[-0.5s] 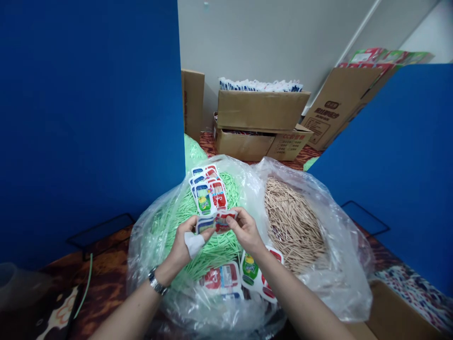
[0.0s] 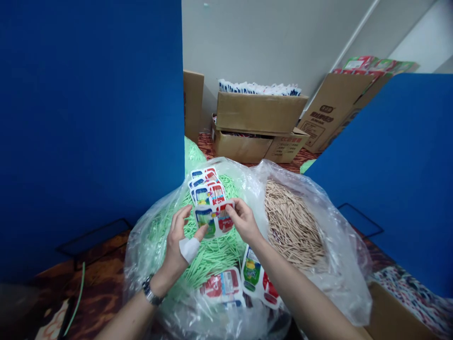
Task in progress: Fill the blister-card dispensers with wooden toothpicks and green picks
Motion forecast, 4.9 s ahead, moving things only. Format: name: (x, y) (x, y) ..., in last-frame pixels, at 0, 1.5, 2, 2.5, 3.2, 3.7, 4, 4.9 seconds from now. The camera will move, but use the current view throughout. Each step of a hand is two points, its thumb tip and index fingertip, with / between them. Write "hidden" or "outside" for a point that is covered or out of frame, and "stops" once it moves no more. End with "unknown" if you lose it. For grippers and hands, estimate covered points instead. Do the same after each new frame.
green and red soda-print pouch: (214, 220) (209, 200) stops
green and red soda-print pouch: (262, 279) (269, 274) (267, 285) (248, 289) (270, 277) (254, 270) stops
left hand: (203, 225)/(192, 206) (235, 306)/(240, 283) (250, 306)/(242, 251) (243, 299)/(242, 296) (263, 281)/(258, 285) (256, 276)/(246, 276) (260, 281)/(248, 281) (260, 283)/(247, 280)
right hand: (227, 206)/(226, 206) (277, 246)/(274, 243) (277, 260)/(279, 271) (255, 259)/(255, 269) (267, 260)/(268, 263) (293, 236)/(286, 228) (295, 242)/(295, 241) (290, 244)/(289, 241)

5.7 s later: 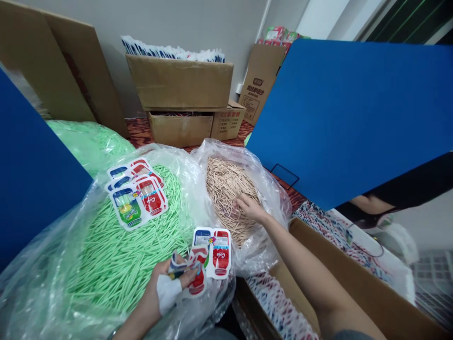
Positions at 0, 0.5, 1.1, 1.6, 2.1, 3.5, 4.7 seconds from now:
green and red soda-print pouch: (189, 266) (189, 265) (192, 250) (190, 242) (188, 237) (140, 237) (100, 237)
bunch of tan sticks: (237, 200) (237, 192) (234, 193) (216, 204) hidden hidden hidden
left hand: (197, 275)/(186, 275) (196, 266)/(189, 270) (199, 250)/(196, 252) (196, 242)/(191, 251) (194, 237)/(187, 246) (132, 247)/(134, 242) (97, 253)/(78, 273)
right hand: (238, 200)/(233, 200) (239, 191)/(233, 198) (240, 189)/(232, 189) (208, 211)/(200, 214) (205, 218)/(196, 203) (157, 233)/(153, 218) (130, 308)/(111, 289)

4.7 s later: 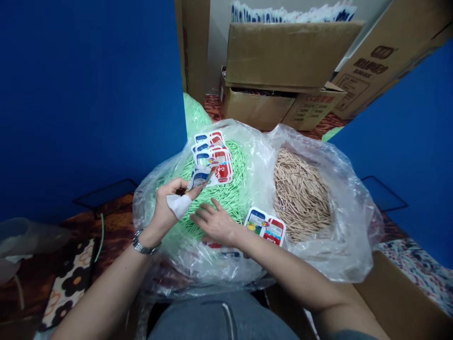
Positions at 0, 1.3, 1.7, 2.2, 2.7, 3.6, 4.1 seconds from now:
green and red soda-print pouch: (202, 178) (194, 175) (199, 174) (195, 170) (193, 178) (220, 195) (218, 198)
bunch of green sticks: hidden (197, 213) (212, 201) (214, 188) (226, 178) (249, 175) hidden
left hand: (200, 188)/(188, 196) (193, 186)/(183, 196) (198, 177)/(189, 186) (196, 178)/(187, 188) (198, 187)/(189, 195) (220, 204)/(217, 209) (221, 204)/(216, 208)
right hand: (200, 237)/(191, 218) (201, 213)/(202, 214) (211, 207)/(215, 214) (212, 196)/(215, 199) (222, 185)/(219, 188) (240, 178)/(229, 178) (253, 174)/(249, 157)

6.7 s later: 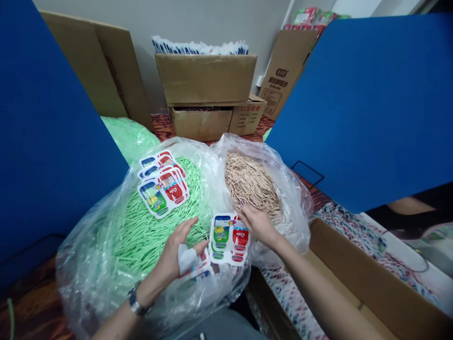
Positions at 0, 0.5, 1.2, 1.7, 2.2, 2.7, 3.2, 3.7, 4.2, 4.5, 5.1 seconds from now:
green and red soda-print pouch: (230, 237) (215, 250) (211, 237) (209, 237) (207, 238) (206, 239) (207, 240) (207, 235) (212, 228) (209, 230) (206, 232)
bunch of tan sticks: hidden hidden hidden hidden hidden (252, 194) (255, 193) (249, 185) (237, 194) (233, 198) (232, 201)
left hand: (204, 240)/(199, 218) (220, 256)/(212, 258) (217, 248)/(214, 248) (215, 247)/(215, 247) (213, 250)/(211, 252) (214, 251)/(210, 253) (216, 250)/(214, 250) (215, 242)/(214, 244) (216, 236)/(213, 235) stops
right hand: (240, 215)/(240, 218) (220, 233)/(219, 237) (251, 204)/(257, 197) (254, 199)/(255, 198) (254, 196)/(254, 196) (254, 199)/(254, 196) (254, 195)/(255, 199) (250, 179)/(245, 187) (235, 195)/(228, 197) (230, 199)/(223, 201) (228, 204)/(222, 207)

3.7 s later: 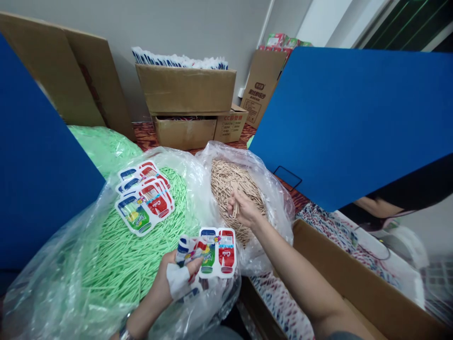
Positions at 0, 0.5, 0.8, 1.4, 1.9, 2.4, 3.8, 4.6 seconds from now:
green and red soda-print pouch: (193, 252) (197, 245) (195, 246) (193, 247) (193, 247) (189, 244) (178, 251) (187, 247)
bunch of tan sticks: (234, 195) (221, 207) (217, 212) (216, 215) (220, 215) hidden hidden hidden
left hand: (202, 258)/(201, 260) (203, 251)/(200, 250) (202, 251)/(201, 248) (203, 251)/(200, 248) (201, 251)/(196, 252) (195, 249)/(193, 248) (187, 247)/(183, 245) (192, 258)/(192, 253)
right hand: (235, 189)/(231, 196) (219, 208)/(212, 210) (214, 213)/(207, 215) (212, 218)/(206, 221) (221, 213)/(215, 216) (207, 230)/(199, 213) (230, 205)/(231, 200) (208, 229)/(208, 211)

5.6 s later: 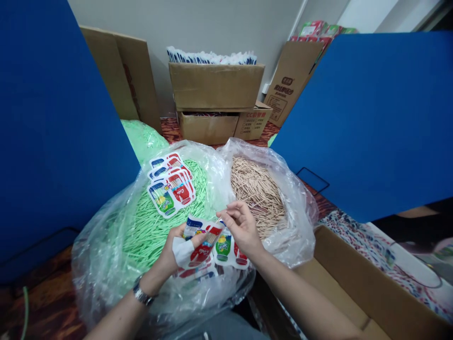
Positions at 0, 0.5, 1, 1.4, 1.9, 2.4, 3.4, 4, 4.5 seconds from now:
green and red soda-print pouch: (202, 240) (197, 236) (161, 218) (136, 212) (129, 218) (131, 216) (134, 218) (138, 215) (121, 206)
left hand: (206, 234)/(204, 232) (194, 229)/(192, 228) (165, 229)/(151, 239) (143, 224)/(130, 235) (135, 227)/(122, 241) (136, 227)/(123, 242) (140, 229)/(125, 245) (143, 224)/(129, 240) (131, 215)/(129, 222)
right hand: (223, 215)/(226, 210) (207, 218)/(205, 203) (164, 216)/(166, 212) (189, 240)/(193, 239) (187, 238)/(189, 238) (165, 259)/(163, 239) (159, 252)/(161, 249) (171, 234)/(172, 237) (170, 228)/(174, 235)

